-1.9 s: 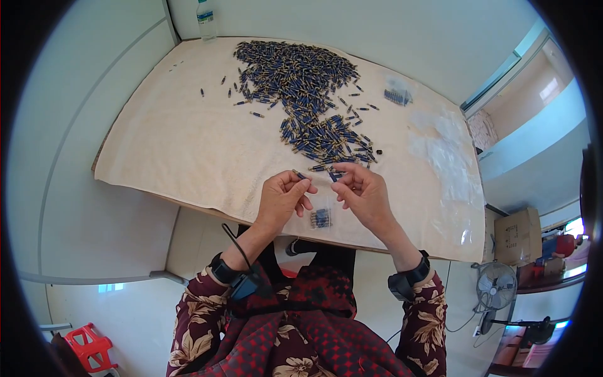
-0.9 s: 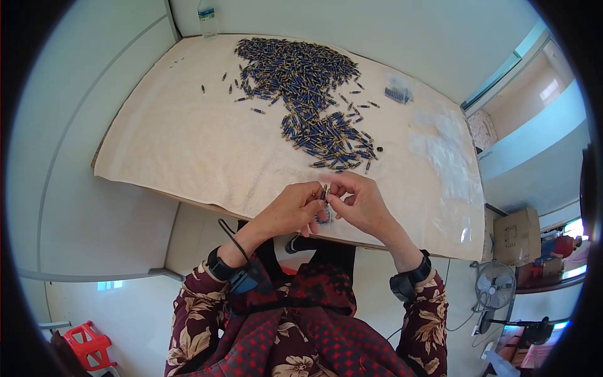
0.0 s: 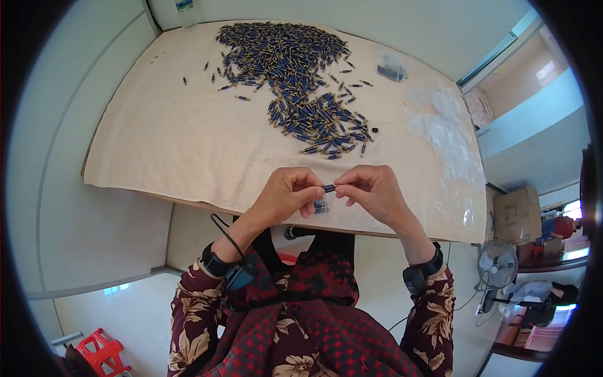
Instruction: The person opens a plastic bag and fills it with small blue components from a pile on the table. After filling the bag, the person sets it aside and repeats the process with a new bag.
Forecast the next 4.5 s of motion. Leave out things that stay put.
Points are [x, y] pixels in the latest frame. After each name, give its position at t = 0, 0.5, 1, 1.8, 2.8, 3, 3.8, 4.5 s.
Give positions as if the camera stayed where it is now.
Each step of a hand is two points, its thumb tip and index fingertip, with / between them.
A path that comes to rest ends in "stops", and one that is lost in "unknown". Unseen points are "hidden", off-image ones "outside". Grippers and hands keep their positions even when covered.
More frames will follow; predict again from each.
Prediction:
small blue and gold component: hidden hidden hidden hidden [331, 156] [331, 156] [325, 175] [325, 170]
left hand: [321, 193]/[320, 192] [309, 218]/[314, 200] [307, 218]/[315, 202] [305, 219]/[309, 206] [301, 217]/[314, 197] [303, 216]/[315, 197] [305, 195]/[311, 178] [315, 174]/[316, 173]
right hand: [339, 189]/[336, 185] [344, 190]/[343, 189] [337, 185]/[335, 185] [329, 190]/[327, 191] [339, 180]/[334, 174] [340, 157]/[338, 150] [328, 181]/[330, 177] [337, 174]/[331, 166]

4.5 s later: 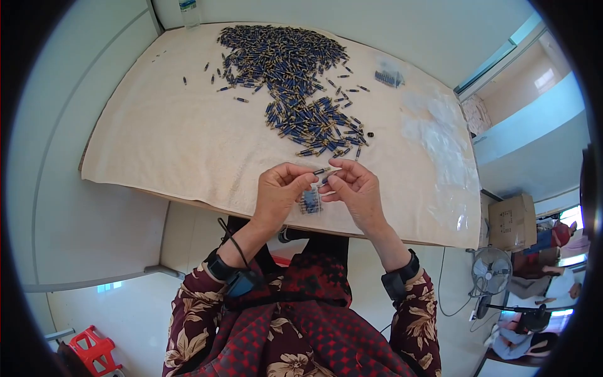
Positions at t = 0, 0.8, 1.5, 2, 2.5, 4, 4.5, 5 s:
small blue and gold component: [319, 172] [340, 183] [324, 176] [330, 189] [327, 191] hidden hidden hidden
small blue and gold component: [327, 179] [340, 188] [324, 181] [331, 193] [328, 194] hidden hidden hidden
left hand: [310, 175]/[310, 175] [309, 187]/[306, 187] [304, 197]/[307, 181] [305, 195]/[323, 187] [307, 193]/[320, 189] [301, 204]/[305, 190] [298, 207]/[305, 190] [297, 209]/[304, 196]
right hand: [331, 176]/[325, 168] [348, 185]/[347, 184] [331, 179]/[329, 179] [336, 187]/[336, 189] [333, 189]/[332, 191] [324, 181]/[324, 185] [324, 184]/[322, 184] [320, 183]/[318, 183]

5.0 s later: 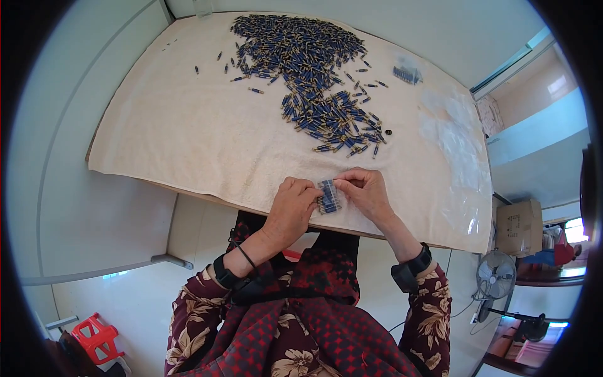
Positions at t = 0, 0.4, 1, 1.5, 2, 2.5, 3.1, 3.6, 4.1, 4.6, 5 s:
left hand: [313, 207]/[321, 194] [311, 208]/[320, 193] [303, 205]/[316, 191] [291, 206]/[304, 190] [292, 207]/[305, 192] [293, 218]/[311, 207] unknown
right hand: [337, 181]/[335, 181] [338, 182]/[336, 182] [338, 183]/[337, 178] [342, 184]/[336, 177] [341, 182]/[339, 159] [339, 185]/[337, 160] [337, 186]/[337, 160] [336, 187]/[336, 160] [336, 186]/[336, 160] [336, 187]/[338, 160] [330, 193]/[338, 161]

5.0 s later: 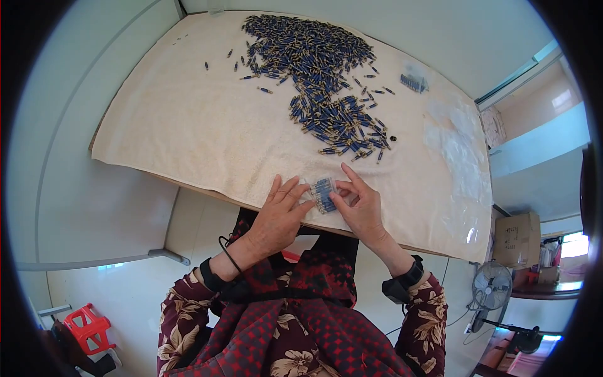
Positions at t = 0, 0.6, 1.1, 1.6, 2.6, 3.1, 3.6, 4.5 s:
clear plastic bag of blue components: [323, 196] [323, 196] [320, 195] [318, 197] [315, 198] [316, 201] [317, 198] [311, 204]
left hand: [297, 215]/[311, 200] [317, 181]/[331, 167] [311, 182]/[317, 174] [310, 181]/[315, 177] [311, 182]/[315, 179] [313, 198]/[317, 186] [321, 199]/[326, 188] [312, 191]/[312, 185]
right hand: [334, 195]/[343, 164] [334, 186]/[339, 157] [344, 192]/[344, 172] [336, 202]/[338, 188] [336, 196]/[338, 193] [334, 194]/[336, 195] [334, 194]/[334, 196] [341, 187]/[344, 187]

